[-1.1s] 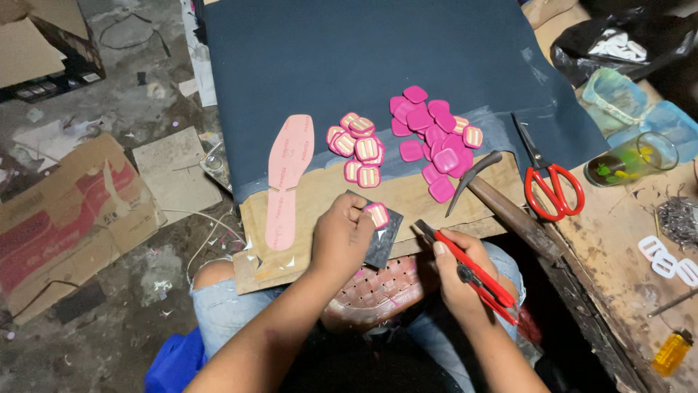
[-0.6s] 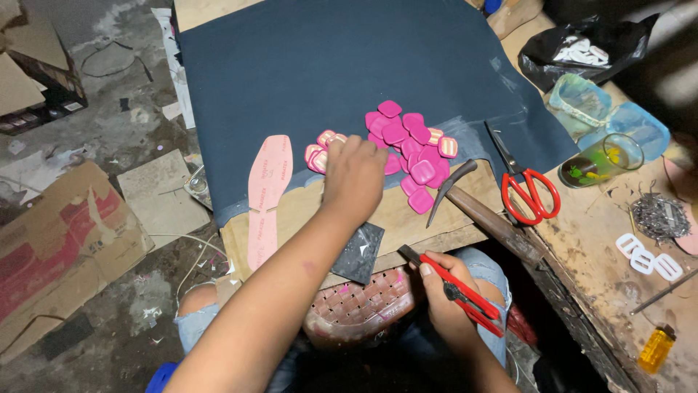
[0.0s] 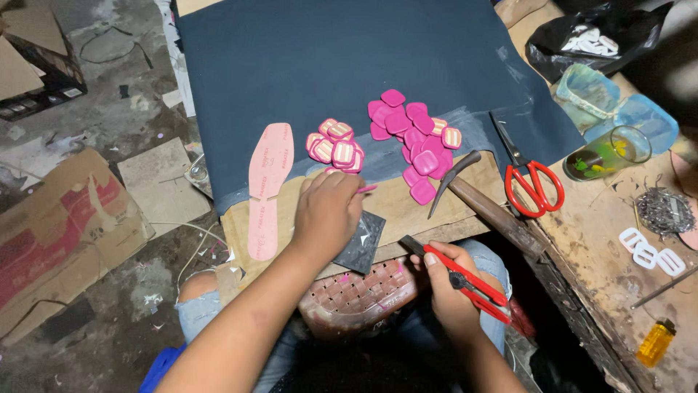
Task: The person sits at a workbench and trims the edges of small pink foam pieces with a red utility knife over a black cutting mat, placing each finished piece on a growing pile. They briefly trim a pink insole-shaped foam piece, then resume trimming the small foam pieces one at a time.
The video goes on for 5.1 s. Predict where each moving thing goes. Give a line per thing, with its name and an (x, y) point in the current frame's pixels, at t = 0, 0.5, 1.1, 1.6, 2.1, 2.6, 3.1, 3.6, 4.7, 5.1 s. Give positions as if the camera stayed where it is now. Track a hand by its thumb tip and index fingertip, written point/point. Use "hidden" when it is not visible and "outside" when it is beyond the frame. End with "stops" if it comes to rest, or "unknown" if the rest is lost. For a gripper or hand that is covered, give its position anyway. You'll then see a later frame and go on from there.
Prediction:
red utility knife: (458, 275) (416, 253) (405, 253) (404, 250) (384, 282) (380, 283) (383, 268) (410, 246) (434, 266) (438, 265)
small pink foam piece with cream buckle: (365, 189) (351, 230) (352, 232) (355, 231) (357, 229) (356, 230) (358, 228) (356, 226) (360, 224) (341, 128)
left hand: (359, 195)/(360, 190) (351, 247)/(346, 235) (353, 248)/(349, 237) (354, 247)/(350, 239) (352, 246)/(351, 239) (351, 250)/(350, 234) (353, 246)/(351, 238) (355, 245)/(350, 231) (353, 230)/(350, 219) (345, 146)/(337, 129)
right hand: (429, 258)/(431, 244) (386, 238)/(389, 224) (373, 240)/(379, 225) (371, 241)/(376, 234) (359, 257)/(365, 242) (354, 256)/(357, 239) (362, 257)/(365, 243) (377, 239)/(382, 231) (406, 250)/(412, 235) (411, 248)/(417, 234)

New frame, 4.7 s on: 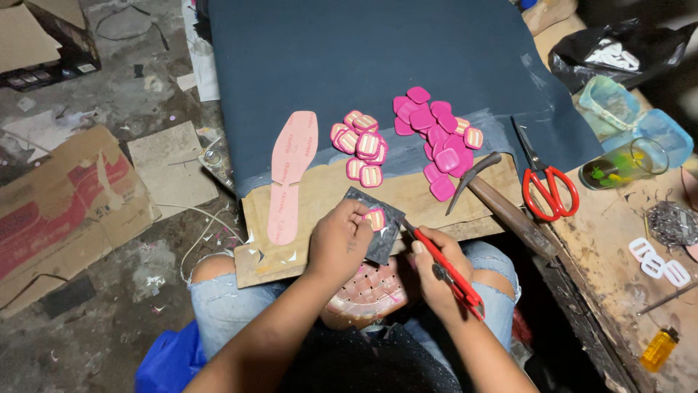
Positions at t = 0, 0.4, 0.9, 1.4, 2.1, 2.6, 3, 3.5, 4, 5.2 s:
red utility knife: (443, 265) (447, 264) (439, 269) (443, 261) (430, 233) (429, 227) (425, 242) (425, 238) (414, 234) (393, 279)
small pink foam piece with cream buckle: (374, 218) (364, 122) stops
small pink foam piece with cream buckle: (442, 189) (442, 189) (445, 192) (377, 219) (372, 228) (373, 221) stops
left hand: (367, 224)/(364, 213) (366, 140)/(359, 124) (436, 201)/(445, 181) (361, 225)/(365, 218) (376, 243)/(366, 222) (370, 238)/(366, 231) (371, 237)/(368, 222) (372, 235)/(368, 223) (371, 234)/(368, 224) (371, 239)/(367, 231)
right hand: (416, 248)/(423, 233) (422, 246)/(427, 232) (414, 248)/(422, 234) (416, 243)/(423, 229) (406, 220)/(405, 209) (403, 213)/(402, 203) (394, 227)/(398, 214) (393, 224)/(396, 213) (384, 226)/(389, 219) (372, 250)/(378, 233)

